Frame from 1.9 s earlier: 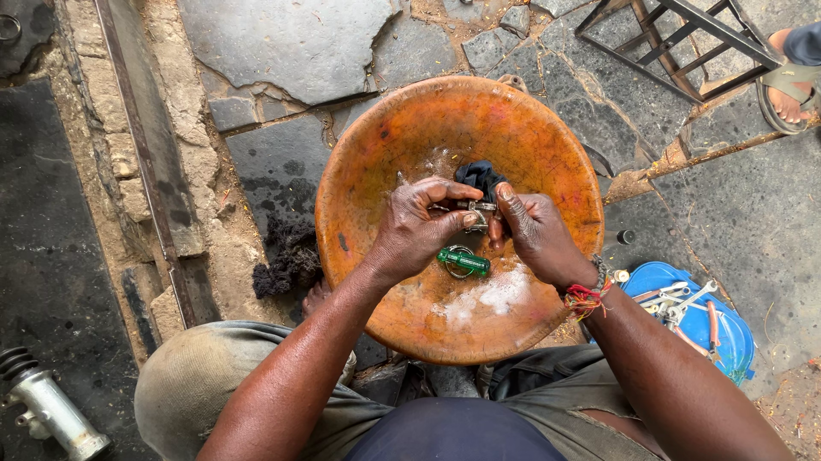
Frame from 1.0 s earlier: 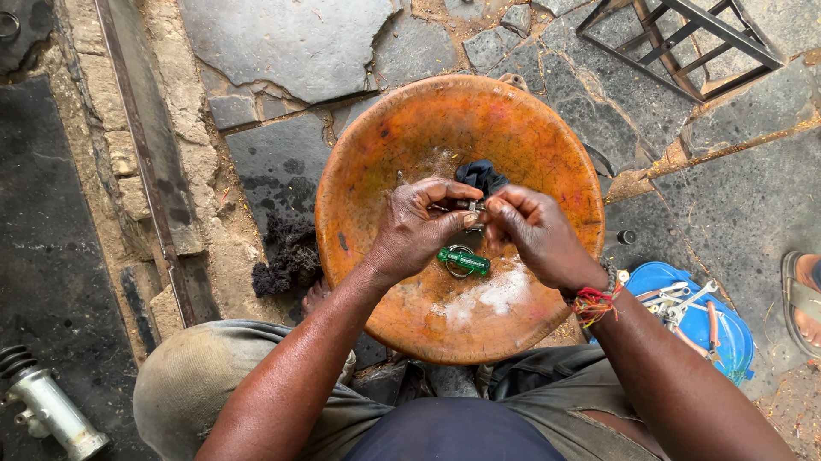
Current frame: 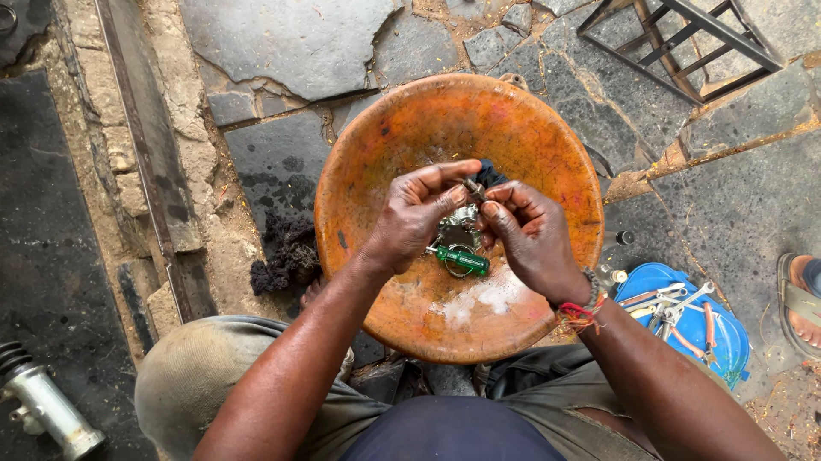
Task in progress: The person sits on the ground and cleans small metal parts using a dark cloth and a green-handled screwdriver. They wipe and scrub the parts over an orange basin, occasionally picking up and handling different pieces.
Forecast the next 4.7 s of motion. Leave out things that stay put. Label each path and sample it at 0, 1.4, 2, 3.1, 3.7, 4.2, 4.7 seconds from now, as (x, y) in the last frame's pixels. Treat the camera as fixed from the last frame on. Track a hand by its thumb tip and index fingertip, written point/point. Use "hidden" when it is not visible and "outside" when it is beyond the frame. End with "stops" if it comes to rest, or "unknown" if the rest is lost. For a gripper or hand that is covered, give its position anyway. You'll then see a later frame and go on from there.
small metal piston rod: (473, 188) (478, 193) (473, 202) (474, 196) (477, 215) hidden hidden
left hand: (463, 190)/(477, 165) (465, 188)/(461, 198) (468, 203)/(471, 188) (472, 206)/(476, 196) (472, 203)/(464, 214) (383, 161)/(427, 163) (350, 159)/(428, 157)
right hand: (487, 208)/(481, 207) (482, 197)/(489, 188) (477, 210)/(485, 212) (492, 209)/(479, 233) (468, 231)/(472, 215) (473, 203)/(480, 215) (445, 230)/(453, 230)

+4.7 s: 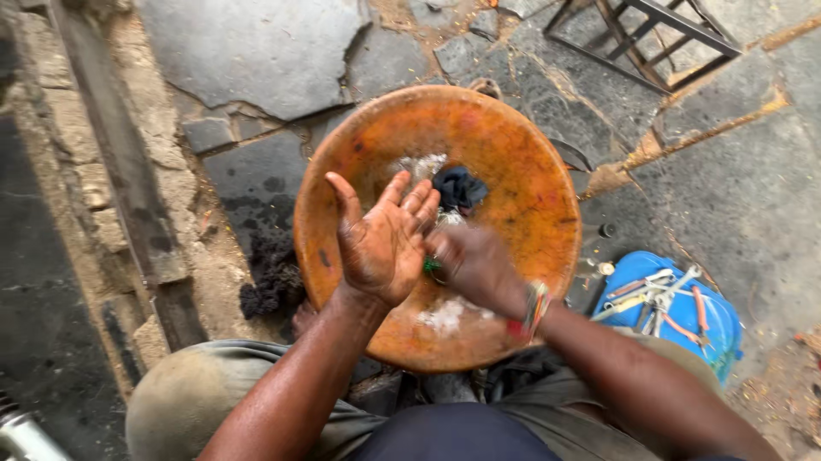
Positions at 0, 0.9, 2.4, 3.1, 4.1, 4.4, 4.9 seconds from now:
small metal piston rod: hidden hidden (451, 195) (453, 211) (450, 221) (451, 222) (414, 208)
left hand: (322, 182)/(404, 172) (317, 183)/(405, 170) (433, 204)/(431, 166) (438, 216)/(440, 193) (438, 202)/(438, 216) (438, 212)/(436, 211) (399, 193)/(404, 186)
right hand: (426, 243)/(434, 242) (425, 243)/(433, 248) (464, 215)/(470, 216) (472, 208)/(463, 210) (451, 230)/(462, 219) (445, 225)/(460, 217) (461, 211)/(467, 180)

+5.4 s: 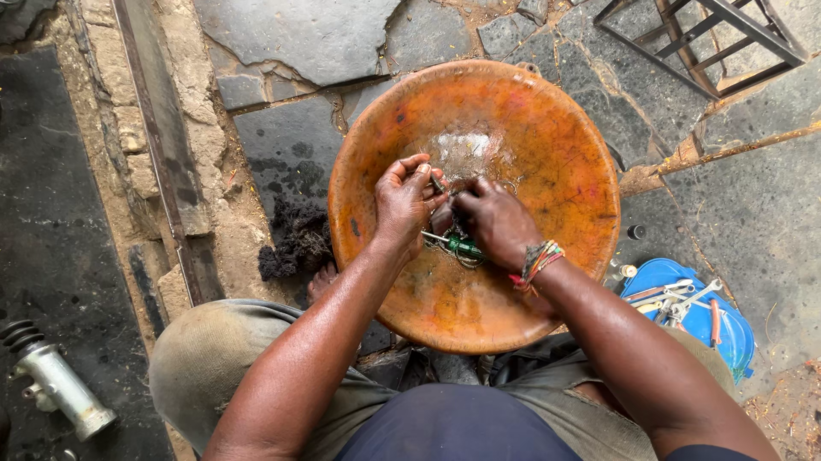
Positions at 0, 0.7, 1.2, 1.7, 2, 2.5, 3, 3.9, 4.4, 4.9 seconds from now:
small metal piston rod: (435, 183) hidden hidden (459, 174) (461, 175) (478, 173) (479, 176) (483, 176) (478, 176) (474, 187)
dark cloth: (462, 210) (496, 149) (495, 149) (526, 168) (516, 164) stops
left hand: (425, 164)/(426, 158) (460, 192)/(457, 176) (453, 195)/(453, 175) (458, 178)/(454, 155) (454, 169)/(449, 154) (460, 187)/(463, 164) (460, 176)/(462, 175) (464, 182)/(472, 165) (462, 183)/(470, 168) (464, 187)/(467, 181)
right hand: (467, 221)/(459, 206) (473, 162)/(461, 154) (452, 160)/(448, 149) (506, 177)/(513, 149) (459, 199)/(473, 181) (495, 177)/(488, 199) (492, 186)/(488, 180) (499, 167)/(488, 199) (495, 177)/(485, 208) (488, 186)/(483, 204)

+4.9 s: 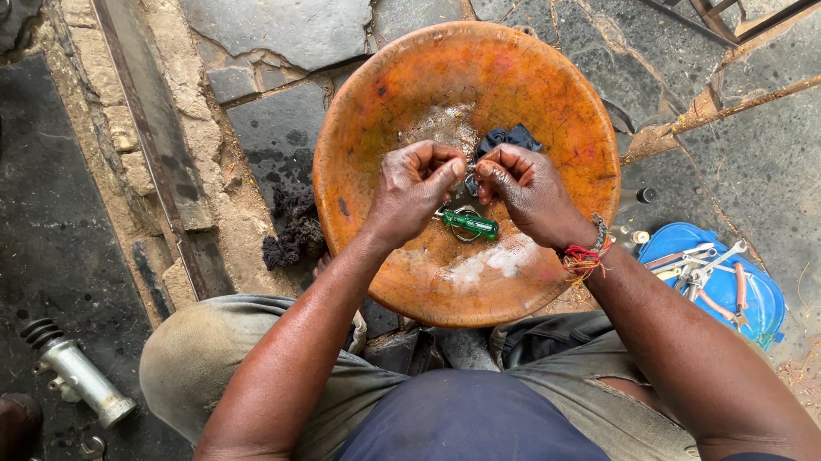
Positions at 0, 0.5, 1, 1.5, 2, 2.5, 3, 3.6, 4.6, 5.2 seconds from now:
small metal piston rod: (470, 168) (466, 167) (463, 166) (459, 169) (445, 152) (441, 158) (470, 164) (474, 165) (473, 161) (464, 144)
left hand: (459, 169)/(462, 162) (459, 182)/(458, 155) (457, 180)/(454, 155) (458, 181)/(455, 157) (448, 155)/(442, 145) (450, 160)/(445, 146) (458, 166)/(461, 142) (459, 156)/(455, 136) (465, 165)/(466, 155) (454, 147)/(453, 143)
right hand: (483, 166)/(481, 185) (481, 165)/(479, 179) (482, 168)/(476, 179) (481, 169)/(476, 188) (521, 141)/(528, 140) (516, 41)/outside (472, 178)/(471, 162) (475, 176)/(477, 171) (480, 164)/(482, 160) (484, 108)/(500, 38)

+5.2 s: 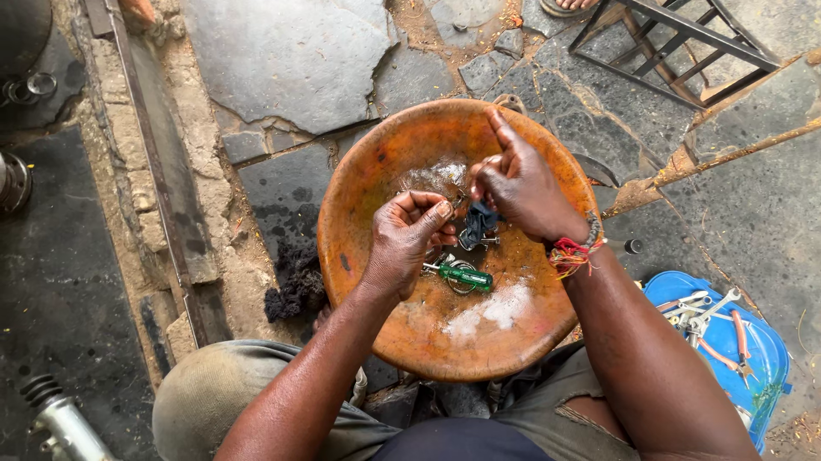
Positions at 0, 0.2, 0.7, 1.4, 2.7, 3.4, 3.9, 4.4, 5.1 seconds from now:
small metal piston rod: (454, 204) (449, 208) (462, 216) (460, 221) (458, 221) (455, 225) (455, 227) (456, 222) (455, 220)
left hand: (445, 207)/(445, 203) (436, 205)/(440, 204) (452, 221)/(450, 201) (464, 227)/(459, 214) (461, 228)/(455, 218) (462, 228)/(455, 222) (461, 229)/(455, 223) (458, 230)/(456, 215) (456, 221)/(454, 216)
right hand: (471, 173)/(482, 114) (459, 215)/(444, 188) (473, 220)/(473, 214) (474, 221)/(476, 217) (478, 224)/(475, 218) (468, 225)/(461, 232) (466, 228)/(460, 231) (471, 224)/(466, 227) (465, 232)/(463, 224)

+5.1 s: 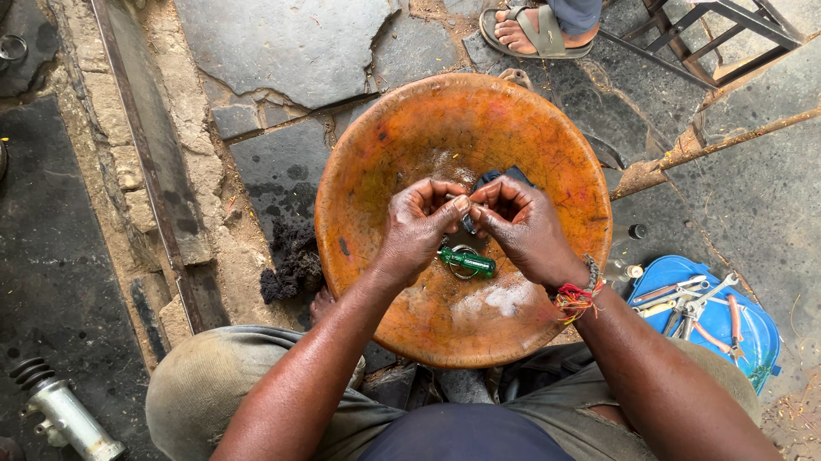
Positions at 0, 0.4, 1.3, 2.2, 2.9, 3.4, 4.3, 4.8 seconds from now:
small metal piston rod: (463, 200) (457, 199) (454, 200) (445, 196) (452, 199) (456, 187) (459, 180) (446, 187)
dark cloth: (502, 179) (502, 179) (502, 179) (468, 217) (481, 225) (479, 206) (466, 230) (481, 217)
left hand: (465, 201)/(463, 196) (446, 186)/(447, 198) (452, 193)/(448, 188) (440, 195)/(448, 183) (445, 204)/(452, 184) (446, 190)/(455, 184) (454, 194)/(453, 184) (440, 186)/(447, 181)
right hand: (474, 213)/(472, 204) (498, 156)/(491, 145) (497, 183)/(492, 181) (491, 198)/(495, 183) (484, 207)/(492, 197) (468, 194)/(478, 186) (468, 207)/(459, 192) (492, 196)/(485, 184)

